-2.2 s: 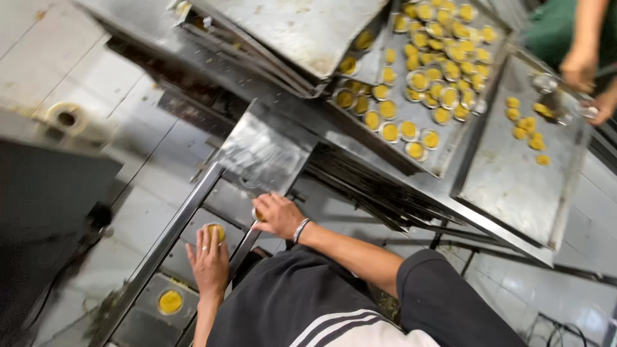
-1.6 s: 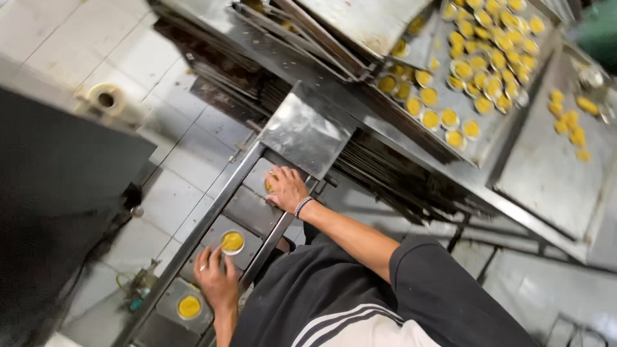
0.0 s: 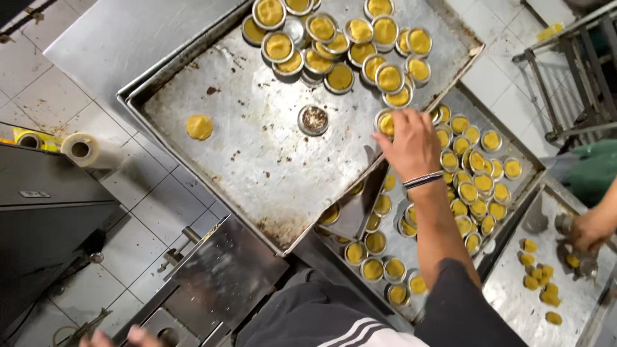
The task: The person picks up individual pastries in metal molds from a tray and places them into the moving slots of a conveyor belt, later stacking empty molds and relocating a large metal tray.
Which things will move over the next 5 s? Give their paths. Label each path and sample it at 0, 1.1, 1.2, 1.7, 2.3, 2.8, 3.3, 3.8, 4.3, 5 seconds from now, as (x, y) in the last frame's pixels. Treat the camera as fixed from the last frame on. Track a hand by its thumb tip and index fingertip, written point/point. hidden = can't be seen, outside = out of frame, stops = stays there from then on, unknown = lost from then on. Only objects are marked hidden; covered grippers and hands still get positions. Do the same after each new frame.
stack of pastries in metal molds: hidden (291, 110) (291, 109) (289, 126) (309, 144) (287, 103) (277, 117) (304, 102) (303, 113) (271, 121)
stack of pastries in metal molds: (388, 124) (355, 110) (357, 107) (354, 51) (326, 52) (353, 69) (356, 55) (349, 80) (358, 66) (360, 105)
left hand: (168, 317)/(144, 308) (300, 135)/(290, 110) (299, 132)/(279, 97) (293, 150)/(290, 120) (308, 167)/(318, 143) (289, 129)/(294, 90) (297, 139)/(300, 98) (316, 105)/(322, 89) (315, 127)/(316, 98) (284, 142)/(279, 108)
right hand: (376, 140)/(393, 123) (354, 138)/(345, 104) (360, 138)/(345, 102) (362, 80)/(344, 53) (321, 76)/(322, 45) (356, 89)/(344, 66) (351, 88)/(344, 55) (344, 99)/(346, 69) (355, 90)/(352, 62) (364, 131)/(359, 99)

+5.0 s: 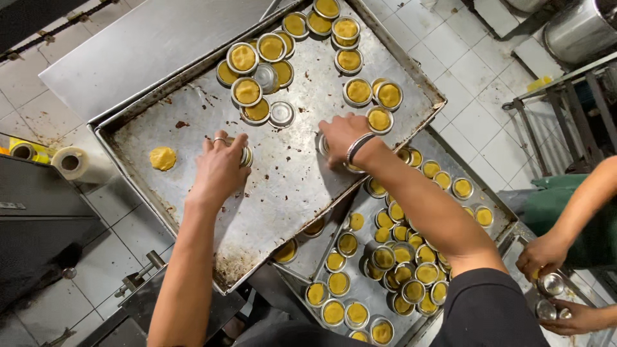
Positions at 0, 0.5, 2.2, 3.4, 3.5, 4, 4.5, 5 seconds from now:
stack of pastries in metal molds: (236, 155) (200, 189) outside outside outside outside outside outside
stack of pastries in metal molds: (327, 146) (357, 159) hidden outside outside outside outside outside
left hand: (248, 176)/(245, 144) (218, 208)/(216, 174) outside outside outside outside outside outside
right hand: (329, 171)/(328, 139) (352, 177)/(355, 146) outside outside outside outside outside outside

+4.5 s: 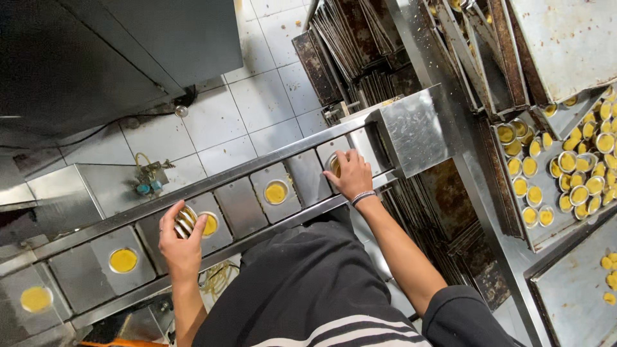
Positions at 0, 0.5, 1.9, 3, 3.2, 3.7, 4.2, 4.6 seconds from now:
stack of pastries in metal molds: (336, 165) (356, 161) (366, 161) (354, 158) (345, 156) (329, 166) (366, 156) (345, 162)
right hand: (325, 180)/(339, 159) (336, 168)/(362, 157) (344, 164)/(371, 157) (334, 164)/(354, 155) (325, 165)/(345, 154) (311, 177)/(329, 162) (342, 159)/(367, 149) (328, 168)/(346, 152)

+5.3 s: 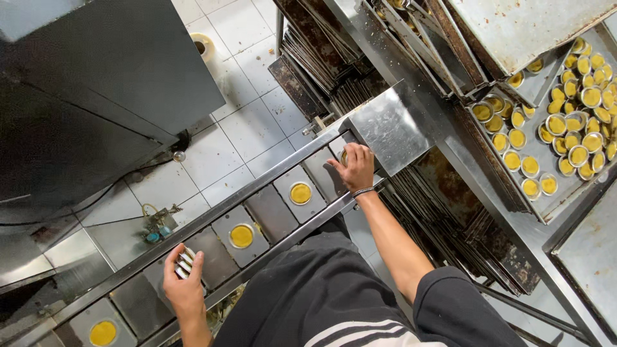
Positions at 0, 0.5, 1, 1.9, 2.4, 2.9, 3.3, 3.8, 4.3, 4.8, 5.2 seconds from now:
stack of pastries in metal molds: (185, 263) (180, 266) (192, 258) (255, 234) (241, 240) (252, 229) (317, 185) (342, 156) (323, 183) (353, 159) (337, 176)
stack of pastries in metal molds: (346, 156) (344, 171) (352, 166) (318, 175) (343, 174) (333, 172) hidden hidden hidden hidden hidden
left hand: (199, 258)/(182, 251) (195, 261)/(177, 255) (208, 257)/(192, 246) (266, 246)/(262, 228) (255, 244)/(245, 230) (264, 234)/(263, 217) (336, 200)/(326, 181) (354, 169)/(351, 152) (337, 181)/(317, 176) (368, 166)/(350, 150) (349, 177)/(329, 168)
right hand: (327, 165)/(345, 150) (344, 167)/(342, 164) (344, 165)/(350, 157) (307, 182)/(315, 169) (337, 171)/(336, 166) (330, 180)/(338, 166) (418, 159)/(419, 150) (597, 44)/(592, 31) outside outside outside

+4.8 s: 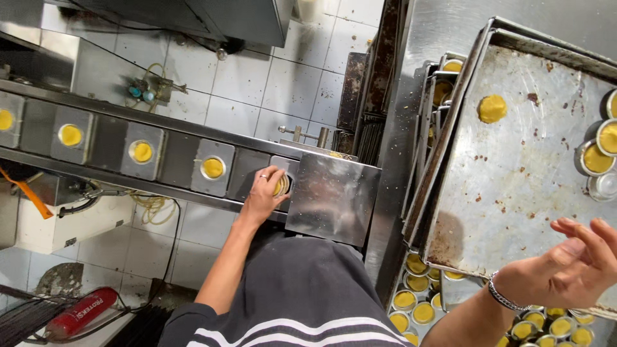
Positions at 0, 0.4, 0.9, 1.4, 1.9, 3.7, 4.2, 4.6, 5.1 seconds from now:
stack of pastries in metal molds: (279, 184) (257, 183) (265, 187) (274, 182) (236, 175) hidden hidden hidden hidden
empty round metal mold: (603, 185) (603, 185) (603, 185) (603, 185) (603, 185) (603, 185) (603, 185) (603, 185) (602, 168)
left hand: (286, 201)/(283, 175) (268, 194)/(257, 171) (281, 194)/(266, 179) (291, 198)/(273, 174) (254, 188)/(230, 170) unknown
right hand: (582, 249)/(584, 234) (578, 246)/(583, 232) (568, 248)/(576, 233) (573, 245)/(581, 236) (560, 237)/(567, 225) outside (584, 201)/outside outside (585, 179)/(613, 156)

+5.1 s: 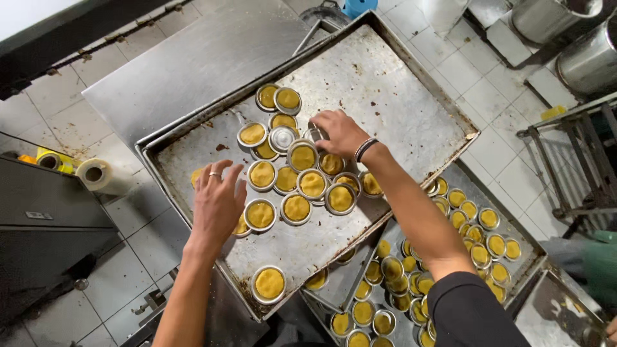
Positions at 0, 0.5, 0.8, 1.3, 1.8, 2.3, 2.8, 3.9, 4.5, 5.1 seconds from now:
loose yellow pastry: (198, 178) (209, 181) (210, 180) (204, 179) (204, 179) (204, 179) (208, 194) stops
empty round metal mold: (316, 133) (317, 140) (316, 140) (310, 140) (282, 141) (301, 145) (325, 115) (227, 212) (242, 209) (236, 209)
left hand: (241, 187)/(242, 172) (219, 190)/(210, 175) (223, 186)/(216, 173) (245, 201)/(242, 186) (254, 201)/(251, 188) (201, 195)/(198, 185) (212, 198)/(202, 184) (221, 209)/(226, 202) (237, 208)/(243, 199) (228, 211)/(235, 201)
right hand: (315, 148)/(309, 125) (315, 161)/(316, 131) (316, 160)/(309, 127) (311, 151)/(314, 137) (278, 160)/(284, 132) (300, 145)/(315, 139) (329, 120)/(338, 119) (298, 151)/(300, 138) (296, 154)/(299, 145) (301, 124)/(298, 121)

